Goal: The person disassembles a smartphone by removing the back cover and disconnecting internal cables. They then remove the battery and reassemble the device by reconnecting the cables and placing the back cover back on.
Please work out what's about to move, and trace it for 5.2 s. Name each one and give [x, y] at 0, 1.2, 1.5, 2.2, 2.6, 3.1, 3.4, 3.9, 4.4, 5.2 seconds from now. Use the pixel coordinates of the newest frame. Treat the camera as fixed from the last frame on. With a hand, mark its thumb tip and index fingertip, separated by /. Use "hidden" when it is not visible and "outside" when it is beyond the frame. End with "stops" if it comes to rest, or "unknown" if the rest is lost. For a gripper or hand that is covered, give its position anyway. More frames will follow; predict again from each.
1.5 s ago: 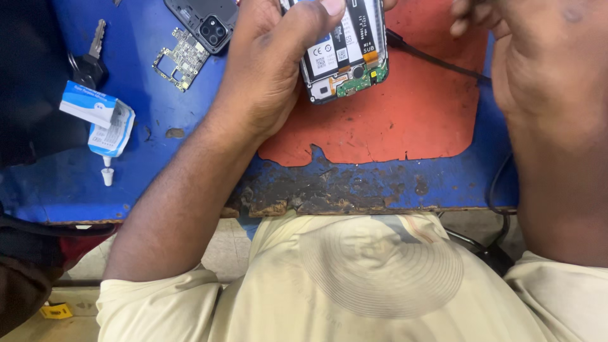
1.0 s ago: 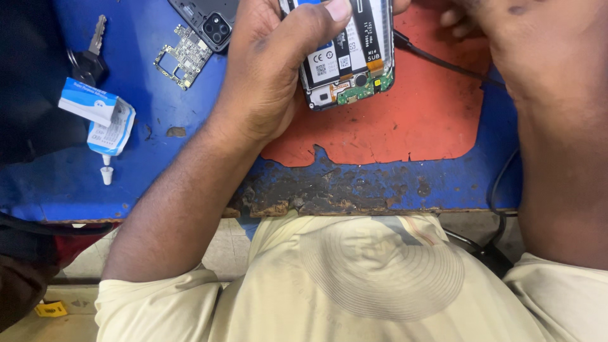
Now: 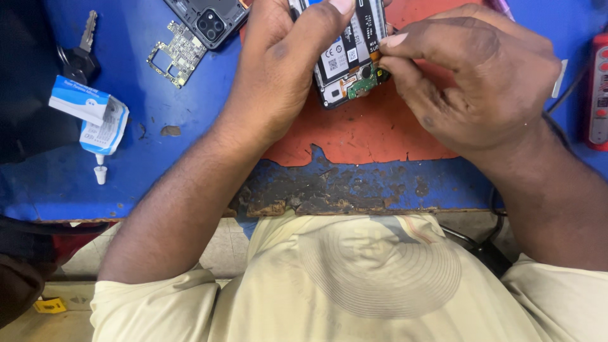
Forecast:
opened smartphone: [346, 40] [347, 42] [349, 43] [346, 49] [343, 48] [328, 41] [332, 41] [332, 40] [324, 39] [310, 36]
left hand: [340, 4]/[346, 10] [345, 12]/[330, 1] [329, 13]/outside [348, 16]/[353, 2] [340, 20]/[360, 9] outside/[318, 0] outside/[321, 15] outside/[323, 18] outside/[312, 15] outside
right hand: [410, 65]/[421, 52] [407, 49]/[441, 22] [417, 37]/[429, 22] [391, 71]/[409, 32] [403, 61]/[411, 50] [393, 79]/[388, 62] [379, 88]/[385, 59] [384, 87]/[387, 57] [372, 83]/[375, 55] [373, 80]/[368, 56]

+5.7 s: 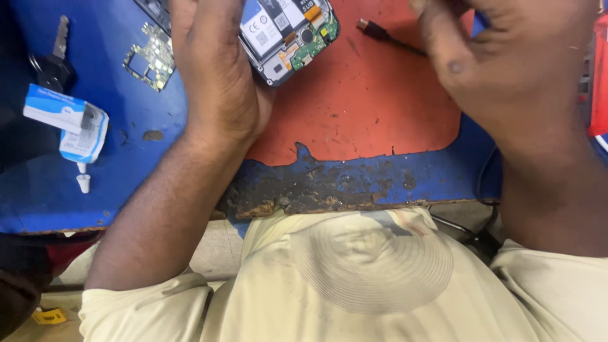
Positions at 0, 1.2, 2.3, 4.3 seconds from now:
opened smartphone: [275, 21] [303, 16] [316, 12] outside
black charging cable: [399, 44] [391, 85] [372, 50] [423, 65]

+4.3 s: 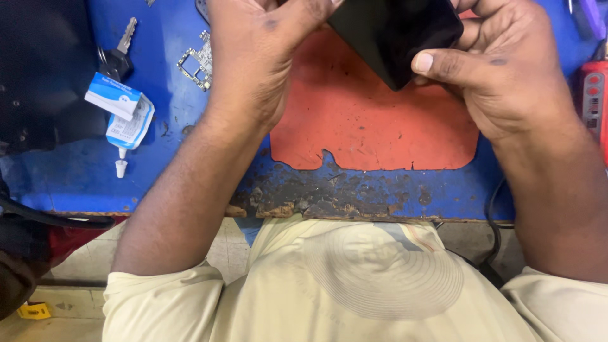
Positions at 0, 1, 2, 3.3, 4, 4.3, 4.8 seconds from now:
opened smartphone: [391, 24] [371, 1] [368, 6] [364, 4] [367, 7] stops
black charging cable: [450, 90] [445, 102] [443, 118] [434, 128] [437, 128] [435, 129] [437, 133]
left hand: outside outside [333, 2]/outside outside outside outside outside
right hand: [422, 61]/[442, 12] [419, 63]/[433, 15] [417, 69]/[425, 31] [408, 71]/[407, 33] [413, 67]/[412, 32] [413, 70]/[414, 36] [418, 69]/[415, 39]

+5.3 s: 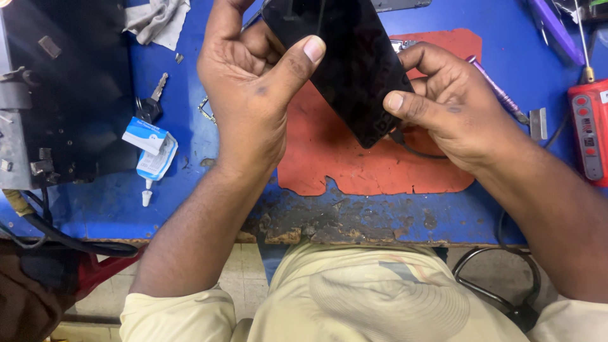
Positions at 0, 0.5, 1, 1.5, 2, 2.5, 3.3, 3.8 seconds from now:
opened smartphone: [342, 59] [344, 49] [346, 51] [346, 51] [347, 52] [346, 52] [346, 49] [356, 48]
left hand: [315, 46]/outside [315, 38]/outside [316, 39]/outside [316, 37]/outside [318, 38]/outside [316, 37]/[293, 0] [324, 45]/[300, 9] [356, 79]/outside

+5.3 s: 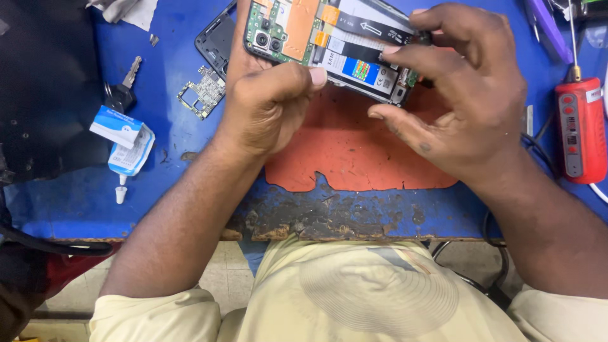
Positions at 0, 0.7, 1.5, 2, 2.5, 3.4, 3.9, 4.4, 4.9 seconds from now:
opened smartphone: [337, 40] [338, 42] [321, 37] [315, 34] [320, 34] [331, 47] [402, 38] [368, 34] [379, 35]
black charging cable: [427, 84] [451, 87] [457, 83] [452, 84] [447, 88] hidden hidden [445, 90] hidden
left hand: [305, 81]/[291, 1] [313, 61]/[299, 12] [294, 48]/outside [287, 48]/outside [293, 52]/outside [308, 49]/[310, 8] [344, 35]/outside [338, 30]/outside [337, 37]/[323, 3]
right hand: [378, 109]/[401, 55] [380, 109]/[450, 16] [432, 75]/[437, 60] [431, 74]/[441, 65] [419, 73]/[434, 68] [436, 74]/[430, 64] [411, 73]/[427, 9] [405, 91]/[417, 35] [422, 86]/[435, 25]

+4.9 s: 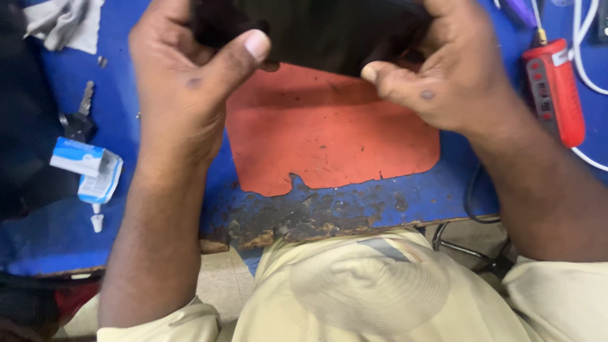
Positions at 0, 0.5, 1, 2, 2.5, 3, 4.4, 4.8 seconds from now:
opened smartphone: [312, 28] [341, 72] [348, 71] [322, 45] [320, 46] [318, 49] stops
left hand: [264, 38]/[242, 4] [289, 69]/[278, 49] [294, 73]/[275, 64] [286, 77]/outside [287, 77]/[270, 23] [287, 75]/[274, 49] [287, 82]/[263, 25] [287, 79]/[260, 23]
right hand: [371, 74]/[373, 7] [412, 49]/[425, 50] [421, 46]/[426, 41] [378, 74]/[375, 47] [377, 71]/[380, 47] [378, 74]/[382, 41] [368, 81]/[365, 22] [371, 81]/[371, 23]

